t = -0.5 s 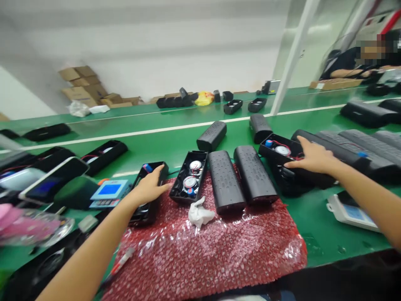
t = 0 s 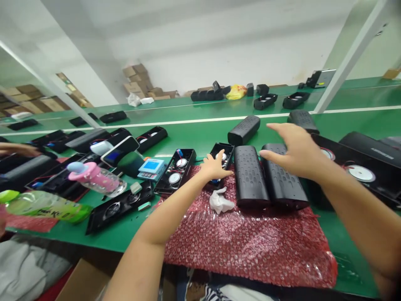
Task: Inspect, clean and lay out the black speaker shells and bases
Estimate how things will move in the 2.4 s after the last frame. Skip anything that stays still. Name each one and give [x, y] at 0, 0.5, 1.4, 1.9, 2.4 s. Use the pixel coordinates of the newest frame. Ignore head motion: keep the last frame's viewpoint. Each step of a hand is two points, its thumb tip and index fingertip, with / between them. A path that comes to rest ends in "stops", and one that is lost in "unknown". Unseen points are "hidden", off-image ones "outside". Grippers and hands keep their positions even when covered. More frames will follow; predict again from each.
black speaker base with two drivers: [220, 164] [206, 169] hidden hidden [194, 171]
black perforated speaker shell: [250, 176] [250, 176] [240, 156] [231, 138] [230, 136]
left hand: [232, 173]/[220, 151] [215, 176]/[204, 151] unknown
right hand: [261, 151]/[265, 127] [281, 136]/[282, 120] [260, 137]/[257, 123] [233, 157]/[238, 127] [231, 160]/[245, 124]

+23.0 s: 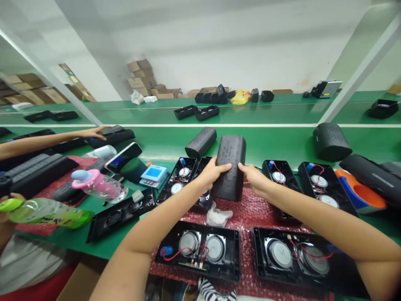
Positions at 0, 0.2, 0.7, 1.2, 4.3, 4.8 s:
black perforated speaker shell: [229, 167] [205, 129] [151, 149] [147, 161] [147, 153] [142, 148]
left hand: [233, 163]/[226, 157] [192, 133]/[197, 129] [124, 156]/[120, 131] [152, 168]/[118, 143] [184, 178]/[123, 149] [174, 177]/[119, 142]
right hand: [234, 162]/[233, 165] [220, 151]/[225, 122] [153, 158]/[156, 120] [144, 150]/[149, 132] unknown

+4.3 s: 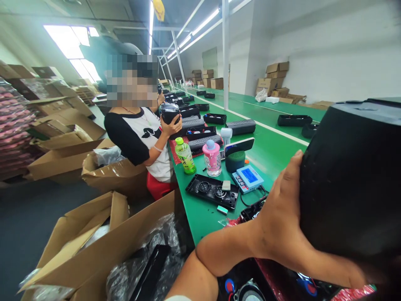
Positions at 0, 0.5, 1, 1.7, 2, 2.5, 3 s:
black perforated speaker shell: [354, 192] [354, 179] [342, 182] [305, 185] stops
left hand: outside/[292, 153] [368, 269]/[298, 143] [351, 228]/[297, 146] [316, 180]/[284, 143] [314, 181]/[287, 144] [313, 180]/[285, 144] [314, 181]/[283, 144]

